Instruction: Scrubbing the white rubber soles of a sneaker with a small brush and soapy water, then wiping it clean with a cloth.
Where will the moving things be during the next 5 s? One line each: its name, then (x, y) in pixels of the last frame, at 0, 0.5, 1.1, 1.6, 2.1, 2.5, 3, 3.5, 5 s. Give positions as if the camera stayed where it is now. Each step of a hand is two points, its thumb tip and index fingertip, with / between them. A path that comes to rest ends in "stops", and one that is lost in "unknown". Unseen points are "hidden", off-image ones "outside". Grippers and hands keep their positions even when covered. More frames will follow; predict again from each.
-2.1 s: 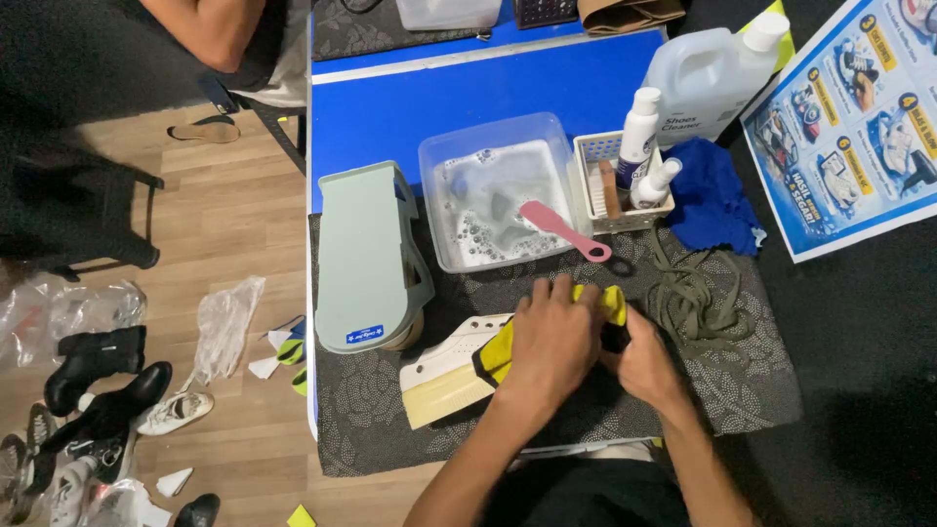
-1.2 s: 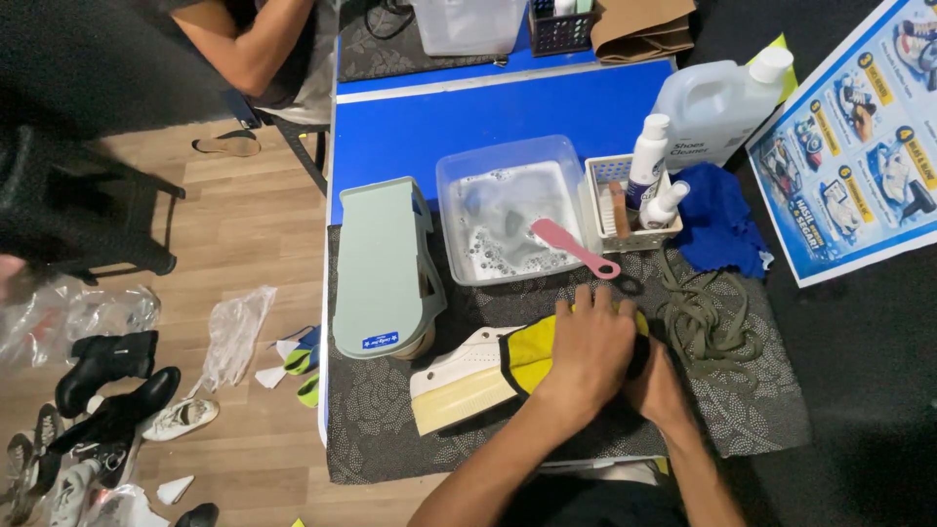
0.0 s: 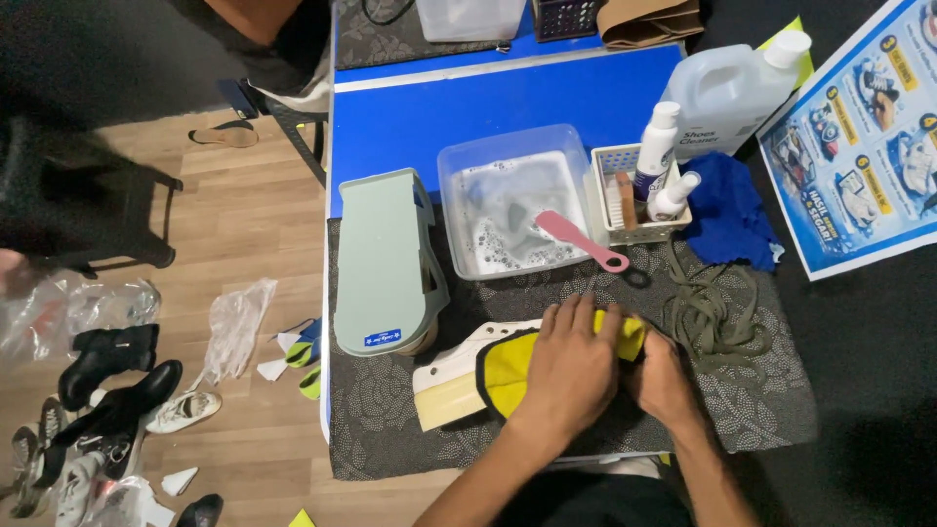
white platform sneaker: (490, 369) (493, 369) (504, 366) (474, 373) (482, 352) (487, 368) (540, 340) (506, 359) (511, 363)
yellow and grey cloth: (542, 356) (550, 350) (545, 345) (542, 362) (538, 361) (556, 349) (517, 360) (718, 352) (613, 328)
left hand: (608, 342)/(615, 307) (608, 339)/(617, 310) (627, 331)/(623, 308) (583, 346)/(579, 319) (584, 339)/(580, 313) (618, 328)/(616, 300) (509, 352)/(508, 335) (591, 343)/(587, 300) (579, 377)/(568, 316)
right hand: (625, 352)/(614, 334) (624, 375)/(612, 337) (614, 360)/(603, 333) (593, 366)/(600, 315) (599, 360)/(603, 305) (621, 369)/(614, 337) (601, 368)/(609, 306) (690, 380)/(719, 329) (601, 338)/(597, 328)

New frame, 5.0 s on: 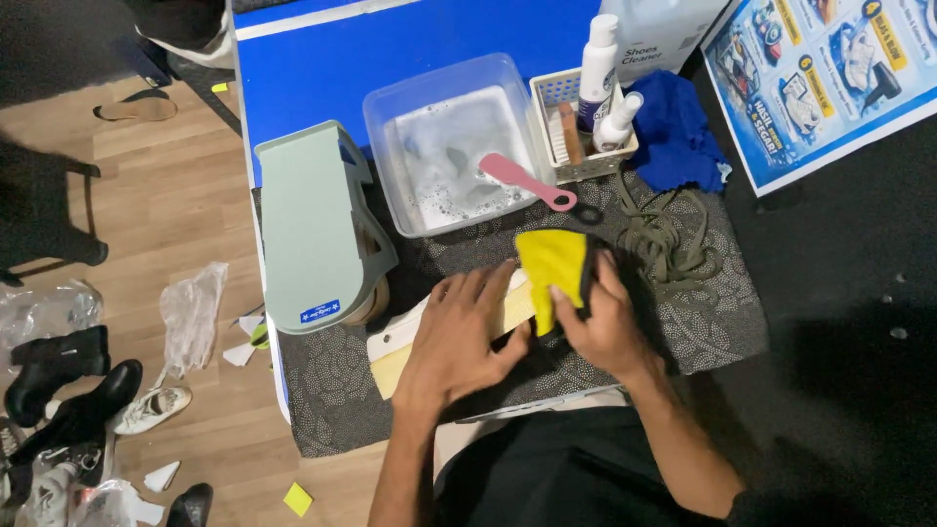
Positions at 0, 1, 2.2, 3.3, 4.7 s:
white platform sneaker: (461, 322) (469, 304) (509, 300) (551, 302) (544, 323)
yellow and grey cloth: (556, 274) (598, 329) (606, 344) stops
pink scrubbing brush: (526, 180) (526, 180) (491, 143) (595, 400) (601, 409)
left hand: (530, 328)/(517, 265) (490, 349)/(448, 285) (525, 353)/(466, 295) (580, 355)/(519, 313) (575, 390)/(516, 326)
right hand: (552, 284)/(548, 274) (604, 278)/(615, 257) (518, 148)/(511, 150) (635, 427)/(599, 400) (616, 439)/(602, 406)

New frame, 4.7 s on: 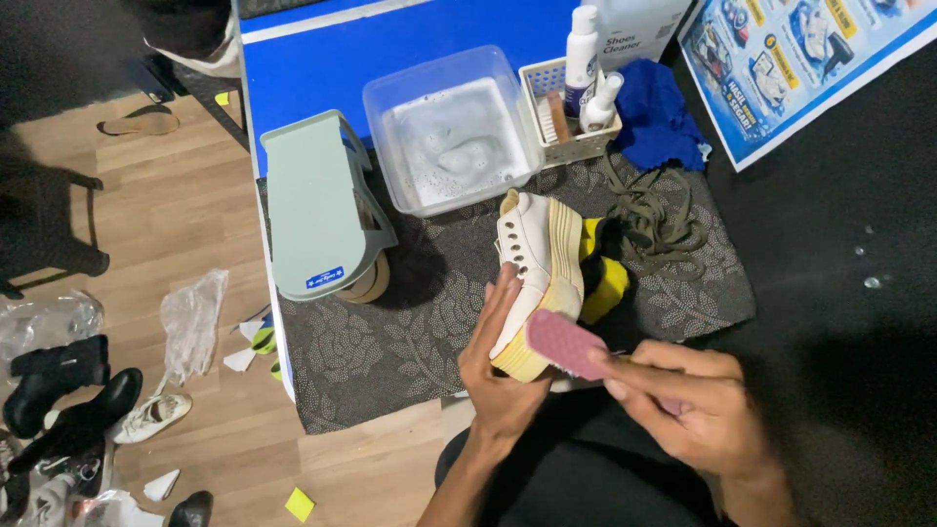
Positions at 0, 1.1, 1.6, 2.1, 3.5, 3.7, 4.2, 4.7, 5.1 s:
white platform sneaker: (537, 281) (546, 261) (509, 253) (528, 224) (491, 237) (489, 268) (496, 327) (507, 339) (509, 330)
pink scrubbing brush: (593, 357) (610, 275) (580, 226) (574, 251) (555, 186) (550, 175) (543, 195) (535, 200) (522, 206)
left hand: (569, 344)/(511, 284) (584, 293)/(524, 236) (555, 269)/(488, 214) (589, 260)/(514, 203) (513, 261)/(502, 188) (477, 234)/(501, 190) (472, 229)/(508, 201) (460, 266)/(490, 248) (453, 280)/(484, 264)
right hand: (609, 387)/(594, 354) (629, 305)/(609, 266) (611, 291)/(595, 251) (610, 297)/(591, 280) (582, 234)/(574, 195) (578, 232)/(569, 193) (573, 238)/(549, 220) (573, 247)/(550, 230) (567, 254)/(556, 228)

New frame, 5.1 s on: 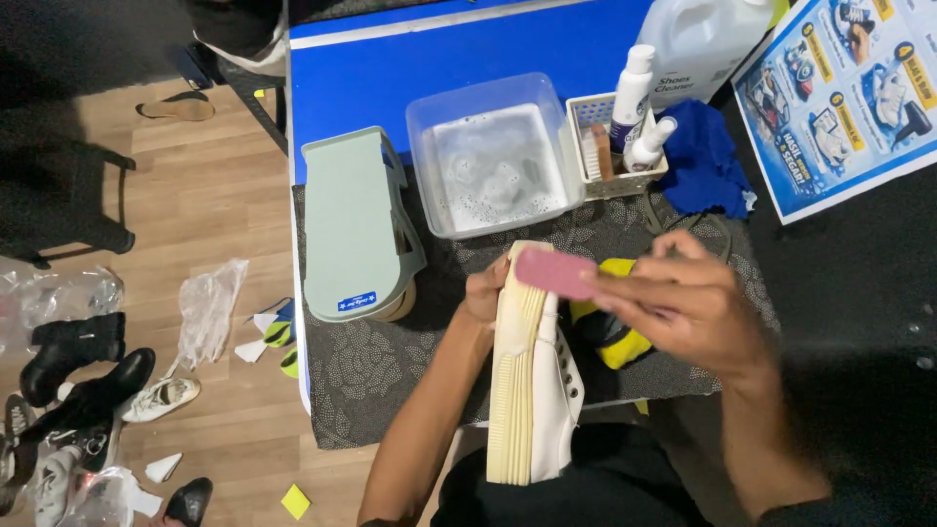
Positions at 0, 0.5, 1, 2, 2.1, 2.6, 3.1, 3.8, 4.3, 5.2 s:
white platform sneaker: (530, 366) (533, 367) (530, 366) (566, 342) (572, 331) (542, 301) (536, 311) (556, 304) (563, 307) (531, 342)
pink scrubbing brush: (580, 280) (578, 285) (576, 303) (626, 351) (641, 304) (683, 343) (636, 285) (677, 321) (672, 270) (664, 290)
left hand: (478, 309)/(510, 294) (478, 318)/(513, 306) (510, 300)/(558, 289) (504, 291)/(521, 245) (515, 294)/(532, 251) (521, 355)/(484, 262) (596, 330)/(526, 287) (601, 335)/(586, 263) (618, 332)/(579, 278) (566, 306)/(562, 251)
right hand: (605, 308)/(599, 283) (600, 311)/(595, 285) (603, 328)/(597, 309) (630, 368)/(617, 332) (646, 321)/(635, 287) (666, 346)/(660, 299) (641, 301)/(623, 267) (675, 338)/(661, 302) (672, 299)/(656, 261) (644, 312)/(624, 290)

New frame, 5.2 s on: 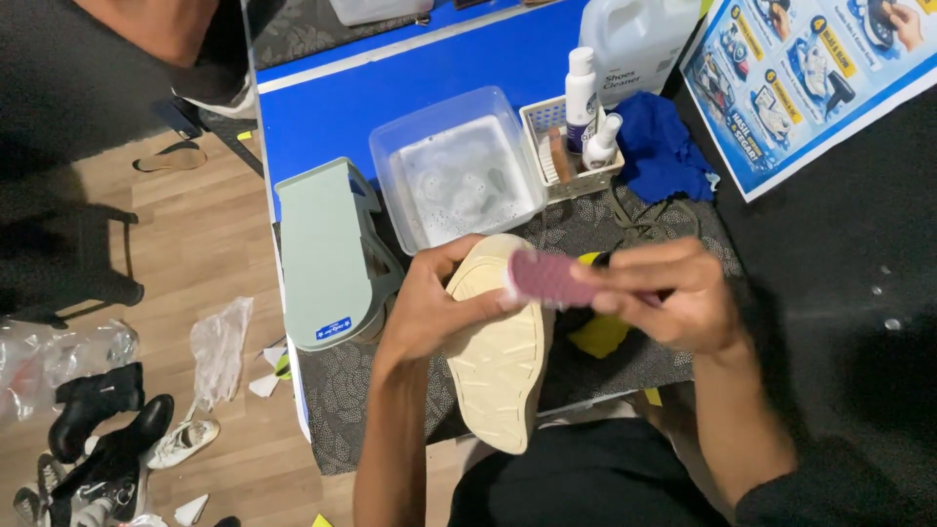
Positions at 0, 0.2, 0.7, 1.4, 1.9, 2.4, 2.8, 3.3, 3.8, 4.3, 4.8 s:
white platform sneaker: (498, 344) (504, 362) (511, 363) (512, 364) (498, 350) (491, 336) (493, 323) (515, 310) (455, 336) (481, 309) (454, 294)
yellow and grey cloth: (597, 316) (597, 316) (597, 316) (597, 316) (597, 316) (597, 316) (597, 316) (599, 311) (442, 341) (514, 334) (546, 352)
pink scrubbing brush: (574, 284) (563, 272) (569, 305) (572, 323) (579, 262) (531, 184) (518, 205) (525, 199) stops
left hand: (524, 306)/(521, 252) (502, 279)/(512, 253) (507, 268)/(511, 263) (487, 257)/(498, 249) (542, 333)/(523, 283) (531, 331)/(493, 302) (526, 323)/(491, 294) (569, 325)/(523, 273) (509, 312)/(493, 333) (542, 333)/(518, 280) (421, 295)/(424, 241)
right hand: (603, 302)/(580, 283) (593, 293)/(570, 275) (592, 320)/(570, 309) (592, 336)/(573, 326) (602, 288)/(579, 271) (542, 203)/(528, 191) (514, 211)/(521, 201) (619, 342)/(594, 281) (475, 376)/(461, 304) (571, 377)/(561, 302) (569, 342)/(562, 312)

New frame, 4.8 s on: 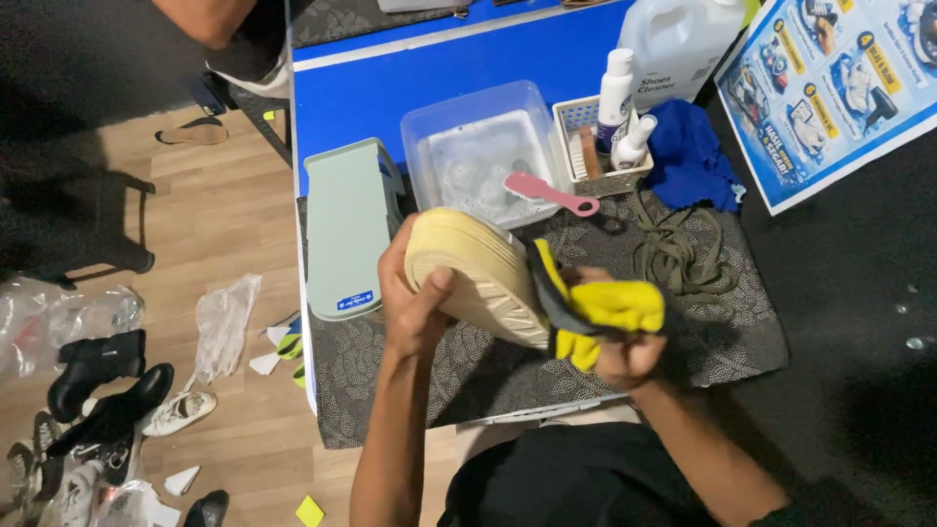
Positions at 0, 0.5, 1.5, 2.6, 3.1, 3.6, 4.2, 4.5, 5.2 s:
white platform sneaker: (476, 275) (490, 299) (569, 277) (599, 277) (600, 285) (596, 288) (585, 286) (583, 289) (591, 296)
yellow and grey cloth: (593, 307) (481, 244) (623, 267) (513, 283) (503, 298) (502, 311) (494, 315) (495, 331) (507, 355)
left hand: (445, 272)/(450, 223) (457, 272)/(476, 219) (473, 263)/(500, 271) (542, 297)/(540, 276) (505, 276)/(498, 252) (519, 324)/(504, 294) (471, 272)/(467, 254) (478, 306)/(474, 274) (520, 351)/(517, 293)
right hand: (584, 333)/(578, 304) (497, 295)/(474, 248) (654, 287)/(653, 260) (565, 312)/(554, 270) (566, 320)/(561, 280) (567, 323)/(564, 280) (569, 324)/(571, 265) (569, 329)/(571, 271) (583, 340)/(569, 287)

